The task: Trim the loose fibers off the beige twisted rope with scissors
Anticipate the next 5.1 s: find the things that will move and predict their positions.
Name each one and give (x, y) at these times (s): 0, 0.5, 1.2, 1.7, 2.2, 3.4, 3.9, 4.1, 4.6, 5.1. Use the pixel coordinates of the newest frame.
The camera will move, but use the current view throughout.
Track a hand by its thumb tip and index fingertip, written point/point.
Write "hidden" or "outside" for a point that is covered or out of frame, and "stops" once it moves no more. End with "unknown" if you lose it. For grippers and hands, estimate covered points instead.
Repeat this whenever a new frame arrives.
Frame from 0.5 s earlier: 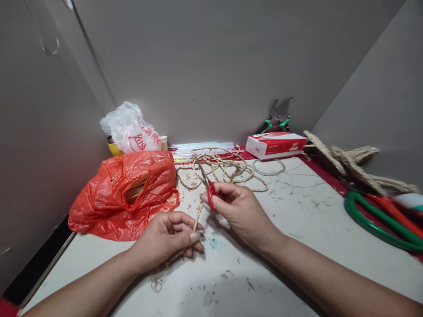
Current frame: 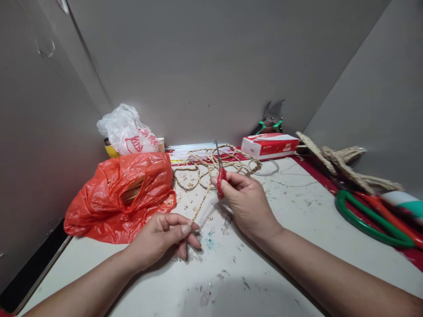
small red-handled scissors: (221, 172) (196, 196) (190, 207) (191, 206) (190, 210) (193, 200) (183, 216) (184, 215) (188, 207) (190, 205)
left hand: (192, 228)/(199, 233) (188, 222)/(193, 226) (172, 204)/(177, 200) (173, 203)/(176, 201) (171, 204)/(176, 197) (172, 205)/(176, 200) (172, 203)/(171, 207) (177, 209)/(175, 211) (178, 211)/(176, 216) (174, 205)/(175, 201)
right hand: (212, 181)/(216, 189) (194, 209)/(202, 218) (199, 218)/(206, 217) (198, 213)/(207, 214) (197, 221)/(206, 220) (198, 210)/(208, 223) (184, 229)/(198, 236) (183, 230)/(192, 239) (184, 221)/(192, 234) (198, 215)/(208, 216)

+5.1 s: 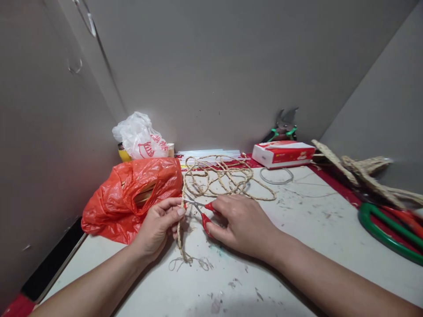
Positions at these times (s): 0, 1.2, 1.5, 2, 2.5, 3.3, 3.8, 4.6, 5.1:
small red-handled scissors: (201, 210) (203, 206) (202, 207) (201, 207) (202, 208) (203, 206) (201, 211) (198, 219) (200, 219)
left hand: (185, 209)/(186, 205) (184, 208)/(186, 198) (185, 209)/(185, 197) (185, 209)/(187, 198) (187, 210)/(189, 201) (184, 207)/(186, 201) (186, 210)/(190, 206) (181, 205)/(179, 211) (190, 215)/(194, 221)
right hand: (209, 221)/(219, 222) (209, 214)/(218, 219) (209, 219)/(218, 218) (209, 217)/(217, 219) (210, 218)/(217, 215) (209, 215)/(220, 222) (208, 218)/(218, 223) (203, 232)/(211, 245) (199, 234)/(213, 245)

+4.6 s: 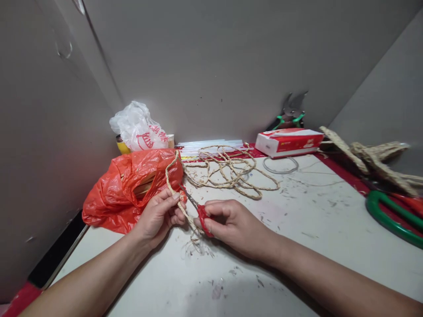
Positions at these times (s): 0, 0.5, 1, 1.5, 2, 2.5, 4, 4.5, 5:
small red-handled scissors: (198, 210) (200, 209) (208, 193) (204, 195) (205, 191) (216, 147) (244, 195) (249, 185) (258, 186)
beige twisted rope: (219, 174) (219, 174) (221, 173) (225, 173) (226, 170) (207, 174) (211, 190) (216, 192) (216, 196)
left hand: (181, 196)/(179, 202) (190, 205)/(194, 211) (187, 201)/(187, 203) (201, 223)/(201, 202) (199, 221)/(199, 214) (181, 197)/(183, 191) (178, 218)/(183, 219) (190, 227)/(188, 225) (184, 226)/(180, 217)
right hand: (204, 222)/(212, 235) (199, 224)/(213, 234) (201, 205)/(213, 218) (204, 207)/(213, 218) (211, 204)/(214, 214) (212, 159)/(220, 168) (245, 207)/(253, 212) (251, 196)/(256, 201) (255, 193)/(262, 196)

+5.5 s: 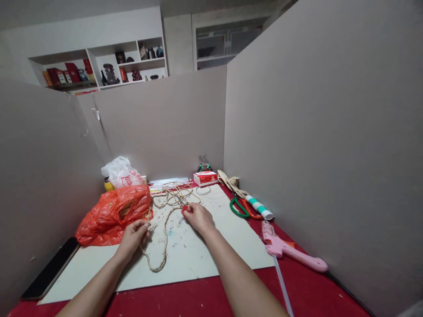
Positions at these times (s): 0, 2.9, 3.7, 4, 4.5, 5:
small red-handled scissors: (183, 206) (172, 217) (179, 248) hidden hidden hidden
beige twisted rope: (171, 208) (163, 213) (166, 196) (168, 193) (166, 195) (164, 204)
right hand: (186, 211)/(189, 215) (173, 218)/(178, 224) (196, 259)/(192, 258) (180, 208)/(181, 211) (161, 175)/(164, 177) (161, 185)/(162, 188)

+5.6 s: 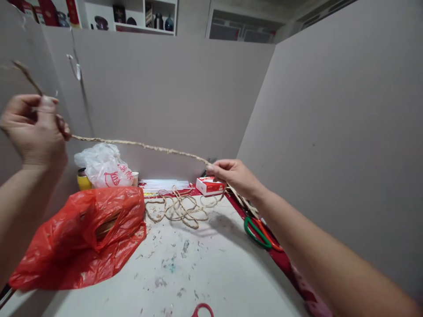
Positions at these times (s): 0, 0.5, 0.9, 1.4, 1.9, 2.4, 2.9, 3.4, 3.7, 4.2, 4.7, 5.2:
small red-handled scissors: (200, 313) (200, 313) (200, 313) (200, 313) (200, 313) (200, 313) outside (187, 309) (173, 241) (175, 199) (173, 211) (173, 218)
beige twisted rope: (183, 203) (185, 205) (186, 204) (182, 206) (177, 210) (181, 210) (182, 213) (178, 213) (179, 212) (171, 207) (175, 205) (175, 206)
left hand: (63, 102)/(65, 110) (190, 175)/(184, 186) (161, 169)/(150, 182) (160, 210)/(150, 219) unknown
right hand: (206, 169)/(208, 176) (183, 181)/(188, 190) (203, 184)/(203, 192) (205, 190)/(203, 194) (196, 204)/(204, 216) (199, 266)/(204, 268) outside outside (184, 264)/(185, 259) (173, 204)/(181, 207) (178, 218)/(185, 222) (177, 226)/(184, 218)

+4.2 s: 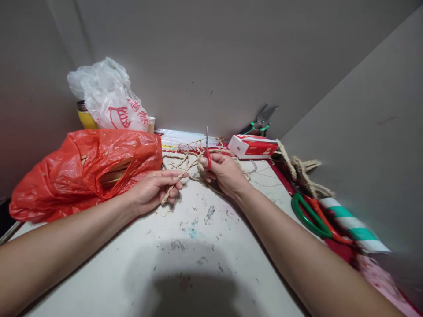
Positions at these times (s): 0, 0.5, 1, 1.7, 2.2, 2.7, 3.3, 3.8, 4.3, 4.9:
small red-handled scissors: (208, 152) (201, 169) (197, 178) (195, 178) (194, 177) (200, 171) (200, 168) (195, 177) stops
left hand: (179, 182)/(186, 177) (176, 174)/(179, 168) (175, 173)/(179, 166) (176, 173)/(178, 166) (177, 173)/(179, 167) (180, 178)/(182, 169) (179, 176)/(182, 170) (176, 173)/(178, 169) (178, 173)/(180, 170) (175, 172)/(179, 166)
right hand: (199, 159)/(207, 165) (202, 178)/(210, 184) (198, 186)/(207, 179) (196, 183)/(204, 183) (196, 184)/(204, 181) (201, 178)/(207, 179) (202, 178)/(208, 179) (198, 186)/(208, 186) stops

